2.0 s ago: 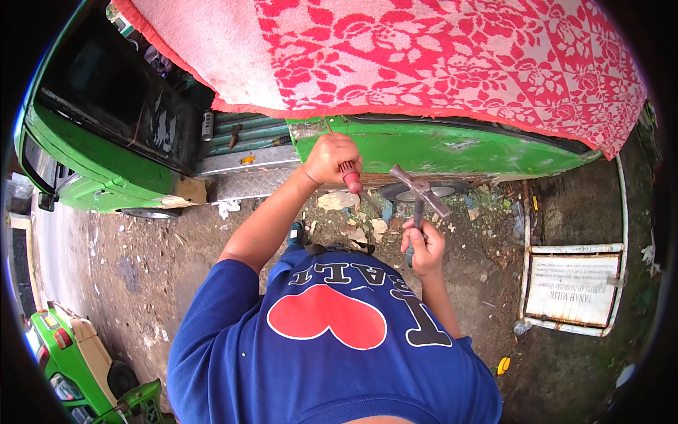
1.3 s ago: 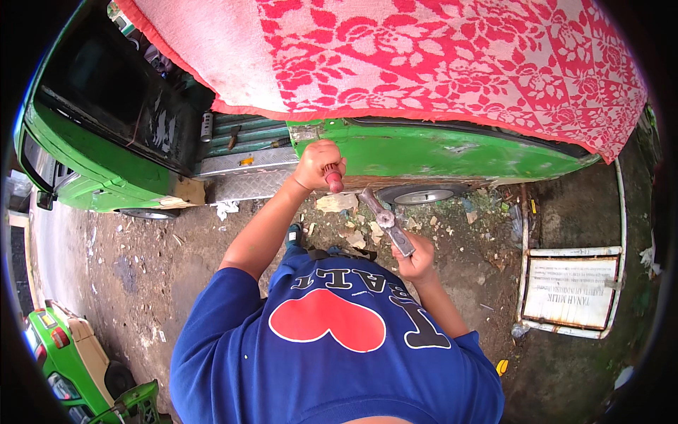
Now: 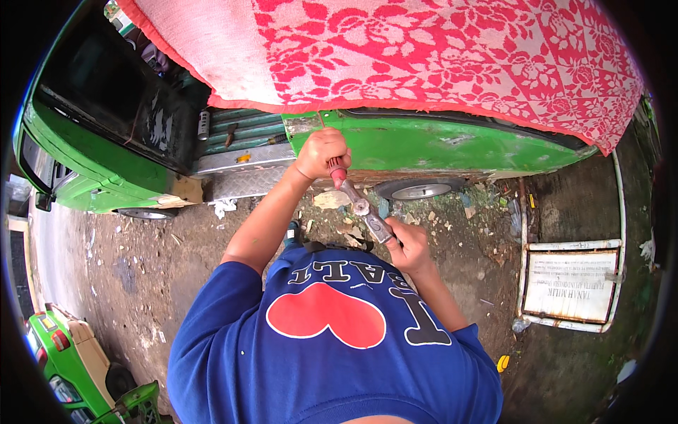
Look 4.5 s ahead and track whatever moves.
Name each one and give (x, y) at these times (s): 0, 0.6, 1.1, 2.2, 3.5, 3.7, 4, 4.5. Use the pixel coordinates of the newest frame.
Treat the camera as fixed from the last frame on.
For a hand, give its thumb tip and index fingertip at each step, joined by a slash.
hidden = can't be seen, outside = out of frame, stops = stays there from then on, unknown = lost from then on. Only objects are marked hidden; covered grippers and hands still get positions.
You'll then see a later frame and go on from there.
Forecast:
metal hammer with gray grip: (373, 216) (392, 242) (399, 230) (393, 206) (403, 201) (410, 204) stops
right hand: (383, 235)/(385, 224) (385, 248)/(389, 232) (385, 240)/(386, 226) (388, 227)/(389, 210) (398, 226)/(396, 223) (401, 228)/(399, 225) (401, 225)/(398, 223) (403, 229)/(405, 210)

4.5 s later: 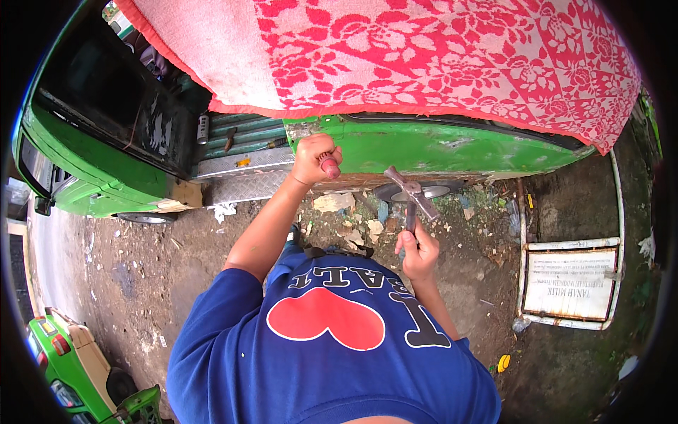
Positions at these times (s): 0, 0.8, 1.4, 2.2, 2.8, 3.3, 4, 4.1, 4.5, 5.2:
red-handled screwdriver: (327, 162) (311, 126) (318, 124) (350, 172) (355, 160) (365, 146) (364, 154) (363, 154) (344, 161) (305, 174)
metal hammer with gray grip: (411, 206) (407, 200) (412, 209) (420, 210) (423, 207) (439, 209) (438, 186) (434, 186) (433, 186) (425, 192)
left hand: (341, 153)/(326, 156) (323, 122)/(314, 130) (327, 119)/(322, 127) (364, 162)/(345, 163) (363, 151)/(346, 151) (372, 144)/(357, 142) (367, 152)/(358, 150) (367, 152)/(356, 151) (356, 159)/(342, 157) (323, 168)/(323, 163)
right hand: (404, 232)/(405, 213) (400, 223)/(400, 203) (404, 230)/(404, 212) (412, 231)/(408, 216) (414, 230)/(410, 214) (423, 230)/(429, 202) (431, 211)/(430, 188) (426, 212)/(426, 189) (425, 213)/(426, 190) (418, 218)/(419, 196)

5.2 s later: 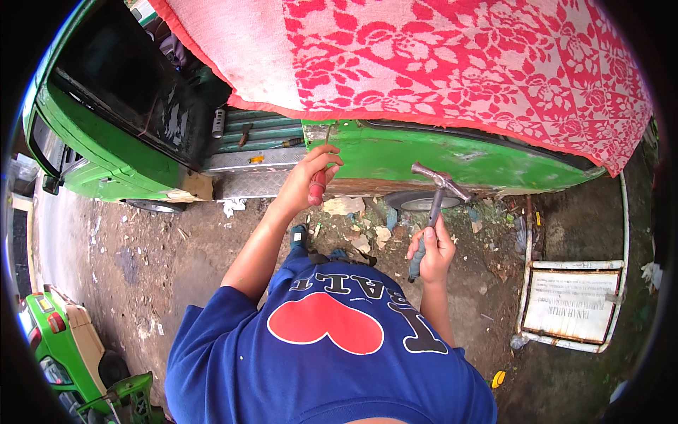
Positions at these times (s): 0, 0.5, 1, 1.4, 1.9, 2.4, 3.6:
metal hammer with gray grip: (436, 202) (424, 211) (418, 215) (404, 220) (394, 220) (338, 250) (373, 231)
left hand: (338, 172)/(338, 166) (327, 183)/(331, 175) (328, 184)/(329, 173) (325, 182)/(326, 170) (326, 174)/(325, 165) (332, 171)/(325, 162) (329, 179)/(327, 169)
right hand: (428, 228)/(430, 206) (417, 237)/(420, 214) (406, 242)/(414, 219) (390, 247)/(400, 224) (382, 248)/(393, 225) (344, 255)/(345, 236) (366, 256)/(373, 236)

